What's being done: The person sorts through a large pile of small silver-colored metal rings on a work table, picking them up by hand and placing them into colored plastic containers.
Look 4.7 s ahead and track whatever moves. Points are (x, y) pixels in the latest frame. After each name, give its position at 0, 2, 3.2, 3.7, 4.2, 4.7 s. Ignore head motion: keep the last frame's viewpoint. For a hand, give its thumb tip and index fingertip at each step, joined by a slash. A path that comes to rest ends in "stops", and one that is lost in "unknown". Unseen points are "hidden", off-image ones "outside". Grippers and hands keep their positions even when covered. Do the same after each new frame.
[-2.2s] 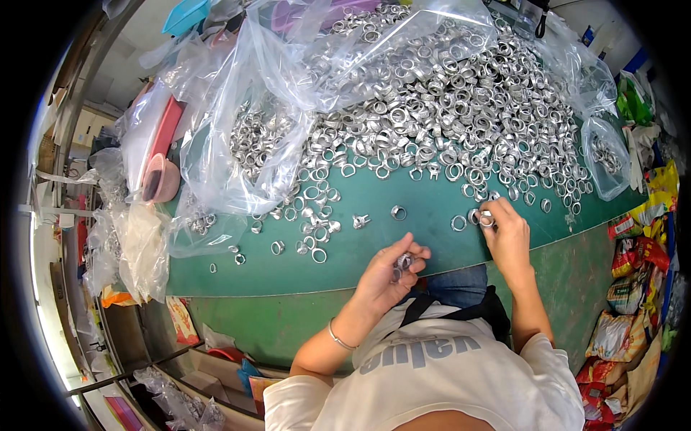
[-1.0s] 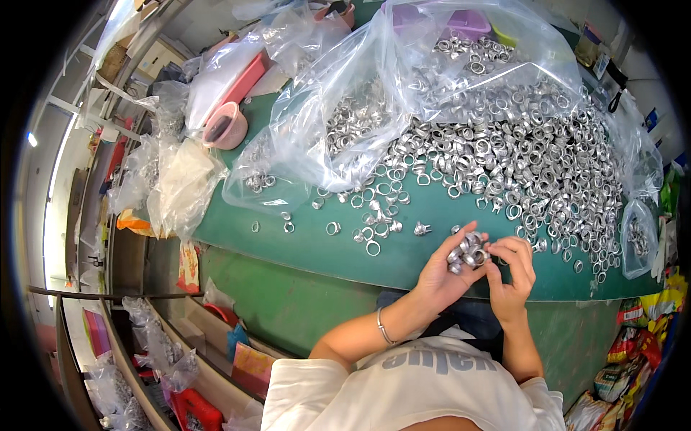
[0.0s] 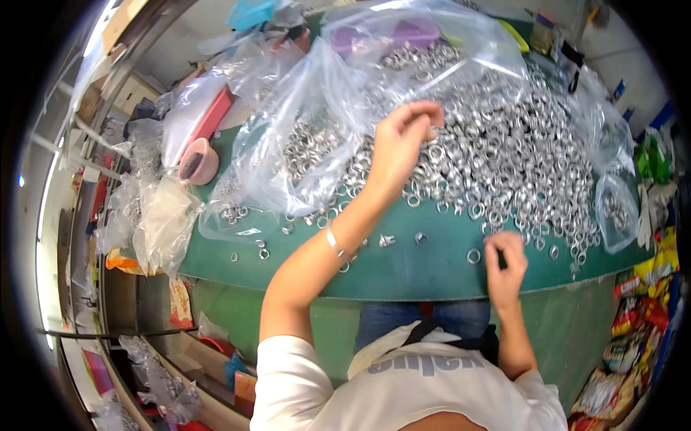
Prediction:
handful of silver metal rings: hidden hidden (431, 285) (409, 291) hidden hidden
left hand: (429, 126)/(436, 108) (391, 254)/(398, 231) (441, 280)/(448, 271) (426, 288)/(433, 282) (379, 254)/(369, 233) (381, 234)/(372, 219)
right hand: (489, 246)/(490, 243) (498, 231)/(498, 218) (468, 226)/(469, 218) (470, 236)/(479, 207) (482, 227)/(492, 201) (436, 217)/(439, 202)

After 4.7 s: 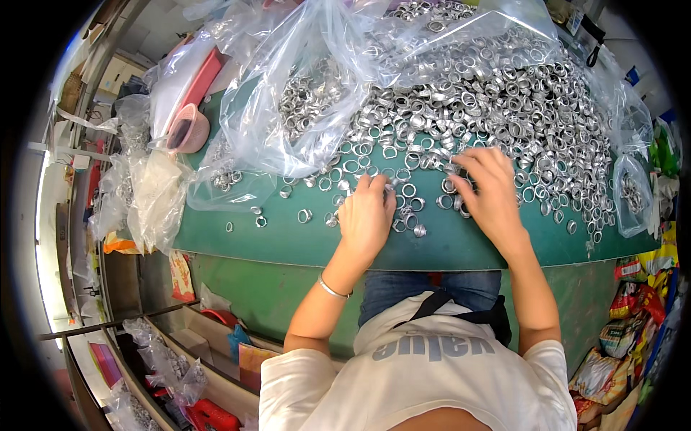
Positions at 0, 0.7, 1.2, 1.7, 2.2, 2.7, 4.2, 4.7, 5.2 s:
handful of silver metal rings: hidden (368, 189) (439, 236) (376, 207) hidden hidden hidden hidden hidden
left hand: (392, 195)/(383, 179) (388, 181)/(390, 188) (432, 203)/(456, 214) (355, 183)/(379, 182) (328, 87)/(306, 71) (501, 84)/(507, 63) (480, 123)/(493, 95) (421, 180)/(435, 161) (414, 179)/(424, 153)
right hand: (455, 179)/(459, 163) (484, 160)/(490, 158) (447, 224)/(447, 212) (471, 217)/(466, 213) (504, 207)/(501, 201) (550, 66)/(561, 58) (484, 124)/(499, 108) (441, 196)/(447, 174) (511, 188)/(517, 164)

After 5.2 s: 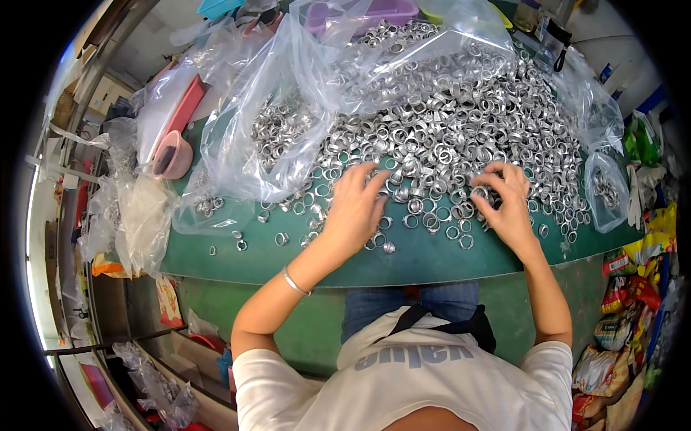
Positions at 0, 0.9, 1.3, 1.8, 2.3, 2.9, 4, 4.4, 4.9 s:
left hand: (382, 199)/(388, 173) (401, 193)/(416, 172) (414, 208)/(421, 196) (406, 200)/(411, 190) (408, 246)/(414, 236) (448, 226)/(458, 209) (445, 234)/(478, 247) (447, 263)/(453, 251) (421, 194)/(426, 192)
right hand: (477, 200)/(481, 176) (500, 192)/(499, 179) (501, 188)/(502, 183) (515, 184)/(518, 184) (480, 241)/(485, 236) (534, 214)/(529, 211) (445, 273)/(445, 264) (477, 209)/(479, 200) (451, 198)/(451, 176)

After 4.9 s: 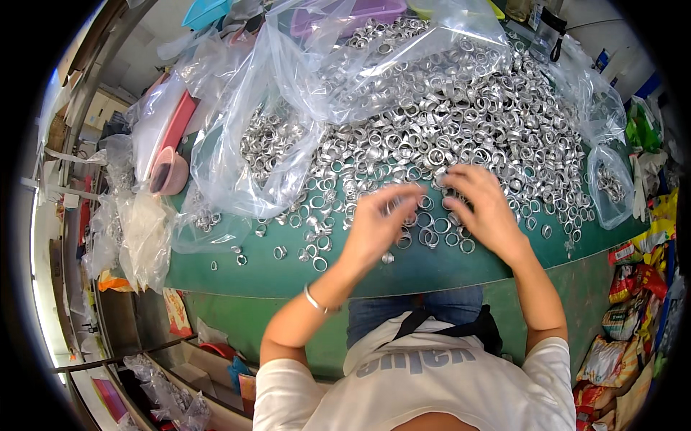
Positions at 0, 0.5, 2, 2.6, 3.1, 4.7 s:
handful of silver metal rings: hidden hidden (407, 182) (414, 234) (425, 248) hidden
left hand: (417, 201)/(422, 199) (411, 129)/(411, 124) (425, 167)/(421, 161) (429, 205)/(439, 203) (418, 217)/(442, 212) (346, 174)/(335, 142)
right hand: (449, 203)/(448, 181) (460, 142)/(467, 139) (506, 135)/(516, 116) (520, 141)/(525, 125) (524, 166)/(505, 173) (440, 247)/(440, 225)

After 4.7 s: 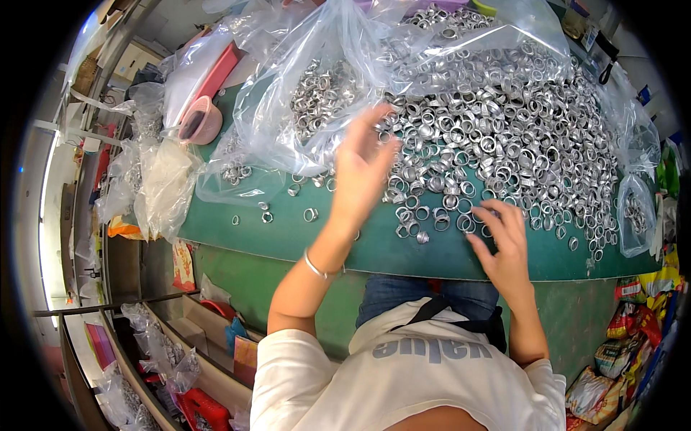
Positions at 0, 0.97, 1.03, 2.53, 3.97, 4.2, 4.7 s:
left hand: (399, 144)/(392, 111) (415, 241)/(429, 226) (413, 243)/(426, 227) (438, 155)/(441, 130) (472, 126)/(508, 111) (467, 125)/(501, 110) (441, 186)/(472, 178)
right hand: (475, 236)/(479, 214) (491, 213)/(492, 202) (497, 209)/(498, 200) (486, 171)/(493, 139) (520, 139)/(526, 121) (508, 129)/(520, 106) (478, 217)/(497, 171)

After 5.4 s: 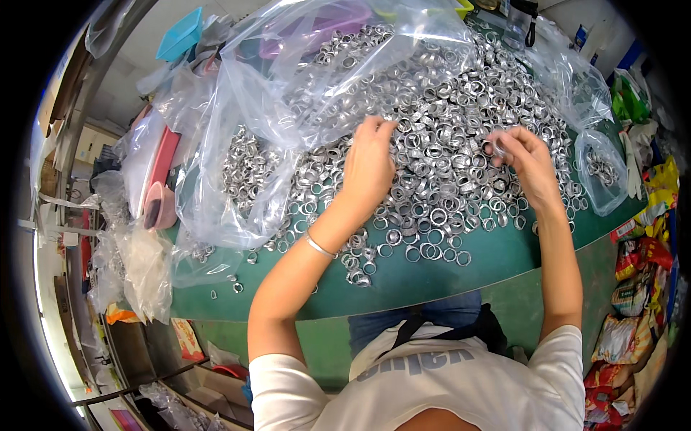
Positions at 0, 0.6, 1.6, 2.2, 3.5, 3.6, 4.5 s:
handful of silver metal rings: hidden hidden (347, 216) hidden (363, 223) (368, 229) (385, 242)
left hand: (385, 142)/(393, 125) (347, 219)/(350, 200) (354, 192)/(368, 193) (364, 149)/(361, 137) (367, 191)/(374, 204) (377, 199)/(387, 206) (398, 215)/(410, 213)
right hand: (503, 132)/(497, 135) (479, 195)/(477, 191) (458, 211)/(453, 199) (531, 152)/(531, 134) (512, 216)/(512, 202) (534, 203)/(541, 191) (540, 197)/(537, 194)

